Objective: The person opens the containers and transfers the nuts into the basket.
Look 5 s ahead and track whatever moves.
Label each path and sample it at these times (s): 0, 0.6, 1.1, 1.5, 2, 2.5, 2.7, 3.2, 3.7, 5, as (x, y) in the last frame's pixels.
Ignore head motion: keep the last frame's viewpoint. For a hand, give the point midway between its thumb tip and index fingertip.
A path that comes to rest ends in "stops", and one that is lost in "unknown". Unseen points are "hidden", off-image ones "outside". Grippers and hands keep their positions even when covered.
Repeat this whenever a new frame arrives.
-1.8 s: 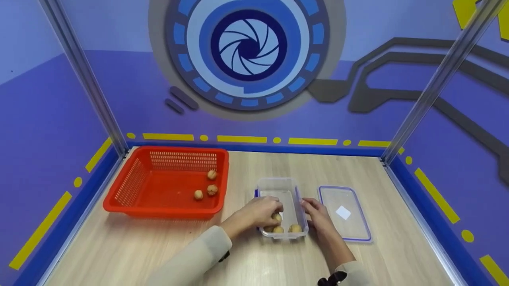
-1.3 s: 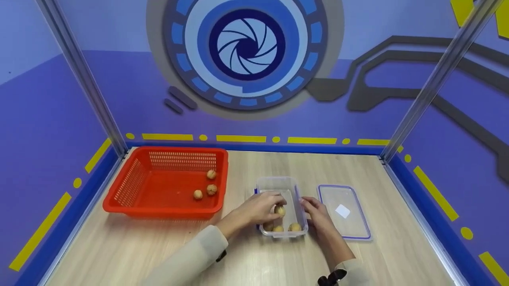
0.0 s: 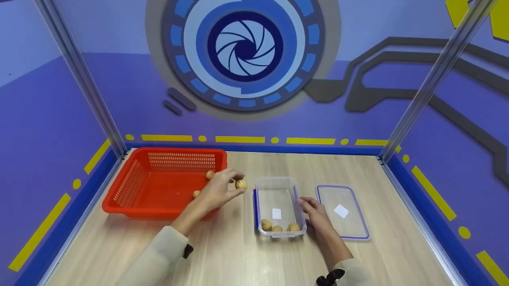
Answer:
walnut: (241, 184) (217, 169) (211, 169) (212, 172) (212, 175) (213, 176) stops
left hand: (248, 186) (223, 171) (217, 170) (217, 172) (217, 176) (218, 176) (218, 175) (218, 174) (220, 167) (292, 213)

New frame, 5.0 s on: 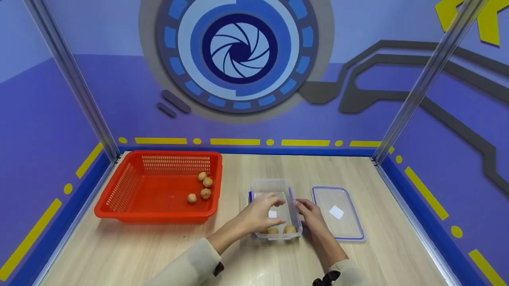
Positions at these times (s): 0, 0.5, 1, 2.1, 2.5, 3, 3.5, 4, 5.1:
walnut: (289, 230) (289, 230) (289, 230) (290, 228) (290, 227) (289, 225) (289, 225) (289, 225) (272, 206)
left hand: (287, 215) (294, 225) (295, 229) (292, 231) (293, 230) (293, 228) (293, 228) (294, 228) (278, 209)

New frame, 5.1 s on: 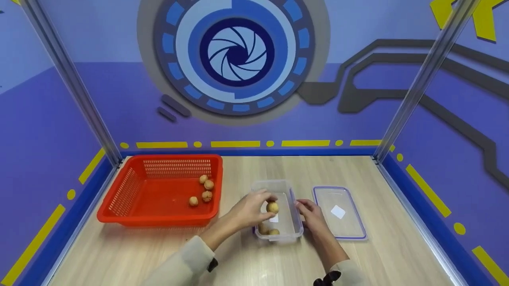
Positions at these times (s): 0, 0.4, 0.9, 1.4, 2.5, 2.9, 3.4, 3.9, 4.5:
walnut: (273, 207) (257, 198) (236, 185) (215, 173) (200, 176) stops
left hand: (279, 210) (264, 201) (242, 189) (221, 176) (205, 176) stops

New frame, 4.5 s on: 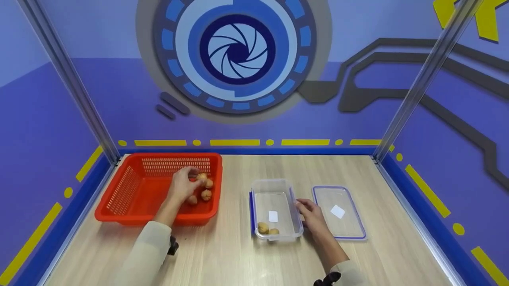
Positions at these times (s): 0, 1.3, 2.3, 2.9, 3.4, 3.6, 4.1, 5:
walnut: (201, 178) (190, 191) stops
left hand: (205, 177) (248, 183) (284, 220) (283, 228) (282, 228) stops

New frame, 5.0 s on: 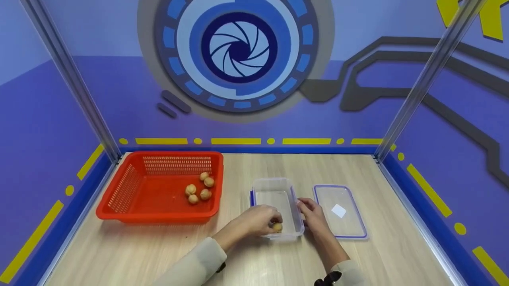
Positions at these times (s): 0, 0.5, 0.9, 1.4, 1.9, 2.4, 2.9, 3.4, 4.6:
walnut: (277, 226) (279, 224) (278, 223) (277, 212) (267, 204) (246, 193) (219, 178) (202, 175) (200, 181)
left hand: (281, 230) (282, 228) (283, 227) (282, 216) (271, 207) (251, 197) (224, 181) (207, 177) (205, 184)

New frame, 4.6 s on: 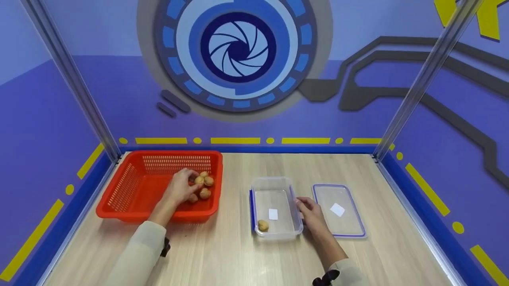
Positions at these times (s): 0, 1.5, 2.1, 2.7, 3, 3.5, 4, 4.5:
left hand: (204, 183) (260, 196) (270, 215) (272, 222) (272, 224) (270, 226) stops

